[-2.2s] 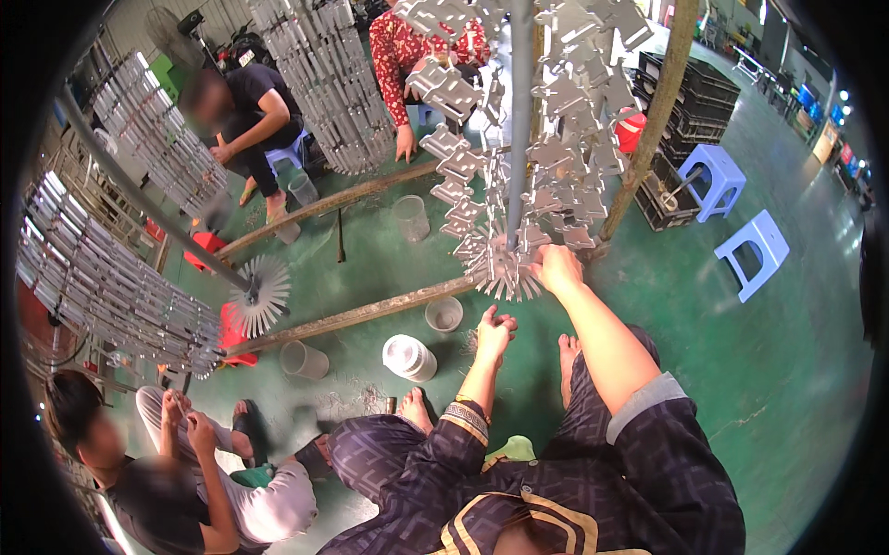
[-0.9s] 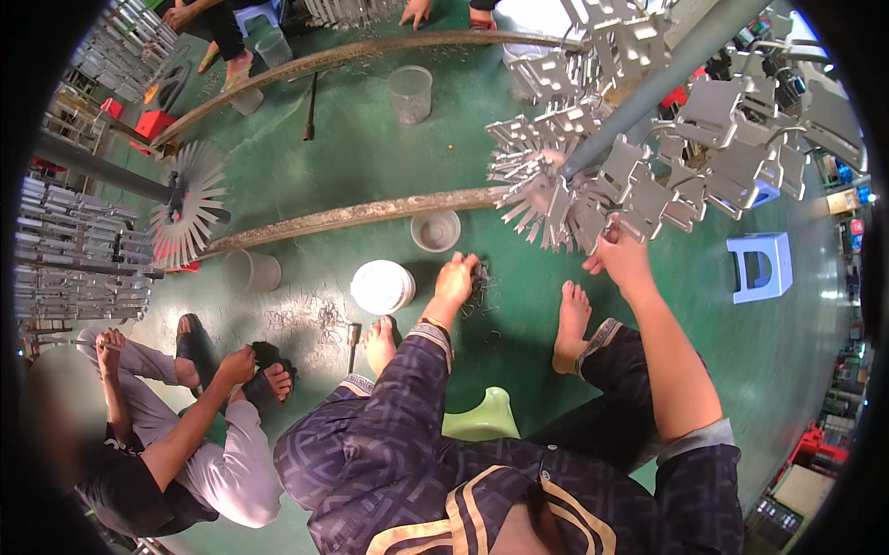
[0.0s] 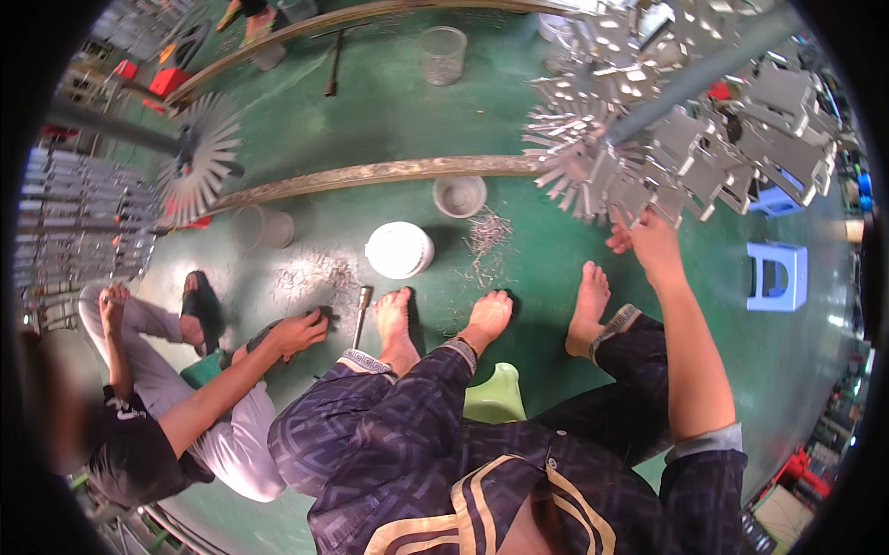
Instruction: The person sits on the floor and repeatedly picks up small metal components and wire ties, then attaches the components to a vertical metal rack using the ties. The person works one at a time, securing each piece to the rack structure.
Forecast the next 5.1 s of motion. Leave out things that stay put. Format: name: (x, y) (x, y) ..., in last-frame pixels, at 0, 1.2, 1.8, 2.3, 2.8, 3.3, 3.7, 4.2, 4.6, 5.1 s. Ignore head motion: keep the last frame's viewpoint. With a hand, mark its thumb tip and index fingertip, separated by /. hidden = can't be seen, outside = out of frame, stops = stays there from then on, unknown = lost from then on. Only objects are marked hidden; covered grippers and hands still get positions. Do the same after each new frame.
metal rack hung with brackets: (674, 94) (674, 130) (677, 126) (688, 129) (711, 88) (689, 74) (676, 64) (668, 60) (668, 69) (684, 71)
small tangle of wire ties: hidden (344, 282) (338, 250) (338, 244) (338, 244) (338, 244) hidden hidden hidden hidden
left hand: (506, 312)/(505, 308) (333, 277)/(331, 278) (325, 263)/(322, 252) (347, 264)/(348, 266) (346, 261)/(345, 261) (320, 273)/(321, 267) (361, 239)/(369, 229) (588, 246)/(588, 246) (594, 230)/(597, 230) (593, 242)/(600, 237)

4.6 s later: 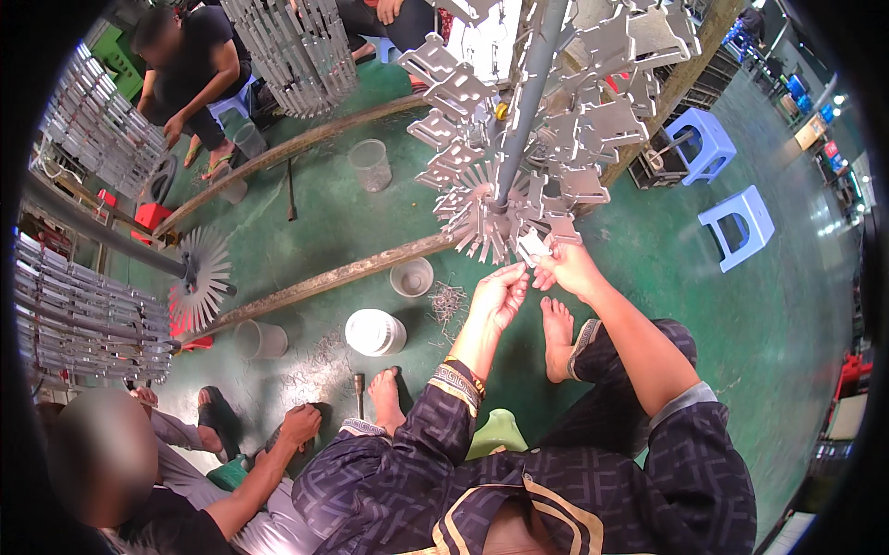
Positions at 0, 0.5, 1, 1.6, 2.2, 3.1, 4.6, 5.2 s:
short translucent plastic tub: (411, 276) (411, 276) (411, 276) (411, 276) (411, 276) (411, 276) (404, 291) (408, 254)
metal rack hung with brackets: (525, 111) (538, 105) (534, 102) (542, 100) (546, 105) (555, 117) (585, 132) (575, 135)
left hand: (518, 266)/(521, 265) (520, 276)/(526, 269) (519, 273)/(528, 271) (518, 270)/(524, 270) (529, 282)/(521, 290) (475, 319)/(457, 283) (425, 283)/(420, 282) (428, 274)/(407, 264)
right hand: (535, 258)/(539, 254) (534, 262)/(537, 252) (537, 266)/(543, 254) (529, 255)/(538, 256) (531, 272)/(540, 274) (540, 272)/(547, 273) (540, 270)/(550, 269) (530, 268)/(537, 268)

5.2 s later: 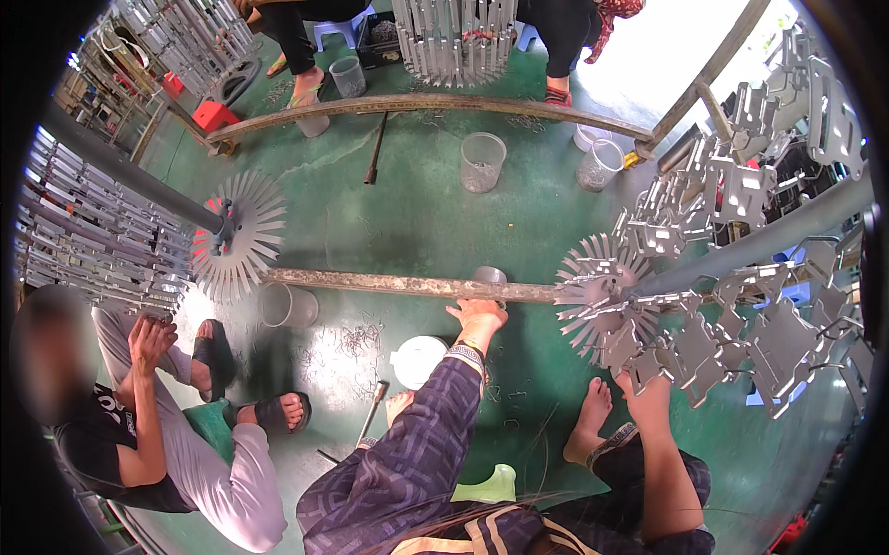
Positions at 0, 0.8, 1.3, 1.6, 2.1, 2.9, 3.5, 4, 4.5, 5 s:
tall clear plastic cup: (482, 162) (482, 162) (482, 162) (485, 174) (486, 272) (582, 391) (579, 364) (557, 340) stops
short translucent plastic tub: (488, 282) (475, 307) hidden hidden hidden (467, 306) stops
metal rack hung with brackets: (722, 261) (717, 253) (722, 273) (727, 286) (724, 226) (701, 222) (689, 230) (689, 243) (704, 230) (719, 224)
pile of wire ties: hidden hidden hidden (489, 179) (488, 270) (538, 347) (557, 379) stops
left hand: (498, 309)/(479, 286) (455, 310)/(439, 303) (477, 191)/(459, 169) (482, 188)/(482, 184) (493, 312)/(492, 311) (555, 374)/(554, 378) (545, 354)/(545, 356) (550, 353)/(553, 339) (527, 380)/(526, 379) (552, 382)/(549, 379)
right hand: (617, 374)/(620, 373) (621, 377)/(624, 369) (633, 381)/(641, 369) (632, 382)/(640, 372) (628, 369)/(634, 373) (636, 370)/(641, 372) (636, 366)/(639, 369) (640, 369)/(647, 373) (641, 373)/(640, 376) (636, 368)/(634, 368)

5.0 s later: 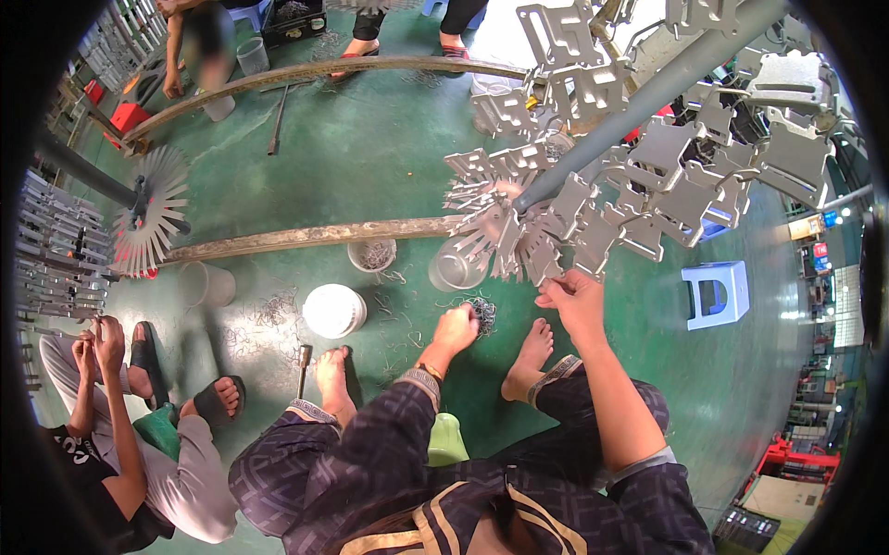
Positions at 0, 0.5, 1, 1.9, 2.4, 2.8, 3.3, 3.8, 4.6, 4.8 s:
metal rack hung with brackets: (611, 132) (609, 133) (614, 126) (610, 124) (603, 124) (597, 122) (587, 109) (578, 108) stops
left hand: (473, 321)/(469, 318) (528, 288)/(534, 291) (520, 294)/(523, 303) (525, 294)/(525, 304) (535, 294)/(531, 308) (523, 293)/(515, 296) (500, 278)/(506, 277) (494, 271)/(501, 274) (505, 275)/(505, 282) (507, 276)/(508, 282)
right hand: (548, 282)/(547, 284) (545, 284)/(546, 290) (550, 282)/(549, 288) (543, 288)/(546, 292) (543, 279)/(548, 283) (533, 279)/(539, 282) (520, 272)/(528, 275) (518, 276)/(534, 275) (524, 270)/(532, 272) (526, 270)/(534, 274)

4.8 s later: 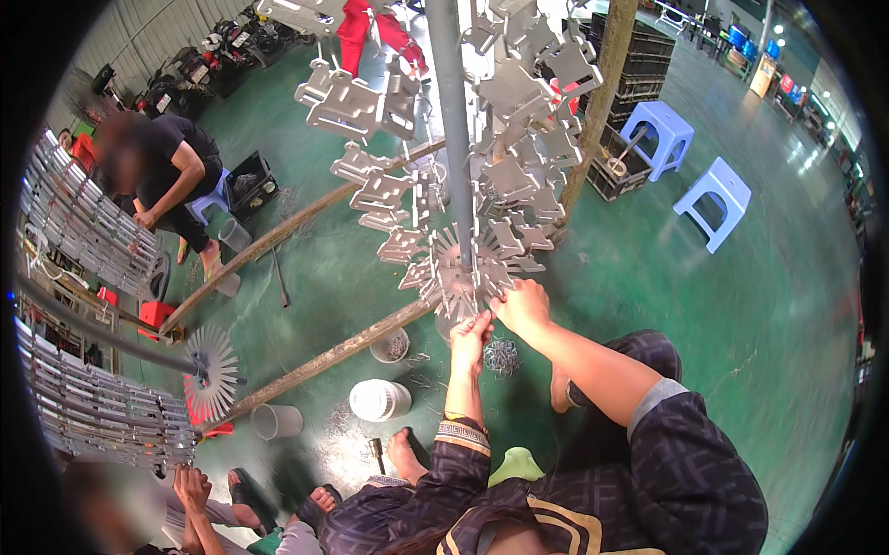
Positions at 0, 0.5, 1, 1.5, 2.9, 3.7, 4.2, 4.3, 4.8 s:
metal rack hung with brackets: (457, 153) (460, 160) (460, 157) (469, 158) (466, 154) (457, 139) (479, 144) (471, 147) (461, 96)
left hand: (488, 313)/(492, 317) (486, 315)/(493, 315) (484, 318)/(488, 318) (479, 319)/(484, 319) (474, 323)/(457, 316) (445, 301)/(438, 293) (447, 308)/(441, 299) (442, 318)/(431, 307) (447, 326)/(430, 303)
right hand: (496, 301)/(506, 300) (495, 305)/(503, 301) (492, 302)/(495, 293) (488, 306)/(494, 296) (527, 315)/(535, 304) (509, 292)/(518, 269) (522, 283)/(519, 273) stops

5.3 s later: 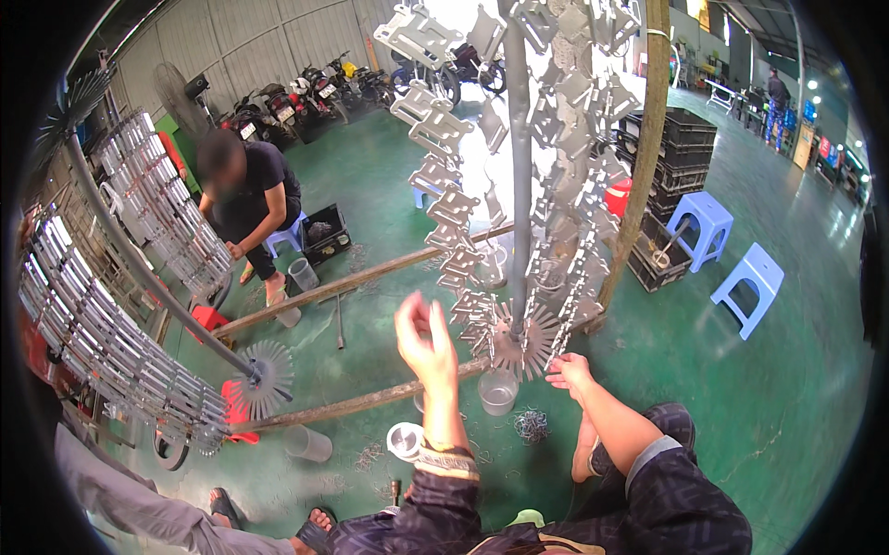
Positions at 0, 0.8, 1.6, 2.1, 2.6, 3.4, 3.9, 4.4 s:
metal rack hung with brackets: (522, 194) (517, 182) (507, 155) (512, 208) (514, 221) (541, 218) (527, 220) (510, 227)
linked silver metal brackets: hidden hidden hidden hidden (483, 342) (508, 347) (515, 358) (528, 395)
left hand: (436, 312)/(421, 302) (453, 196)/(436, 199) (443, 176)/(415, 165) (376, 207)/(369, 212) (467, 363)/(474, 364) (499, 365)/(499, 367) (495, 371)/(495, 369) (495, 387)/(500, 394)
right hand: (552, 363)/(553, 360) (547, 362)/(551, 363) (554, 362)/(549, 363) (548, 382)/(547, 384) (475, 365)/(488, 360) (508, 381)/(513, 377) (504, 386)/(505, 385) (522, 420)/(523, 418)

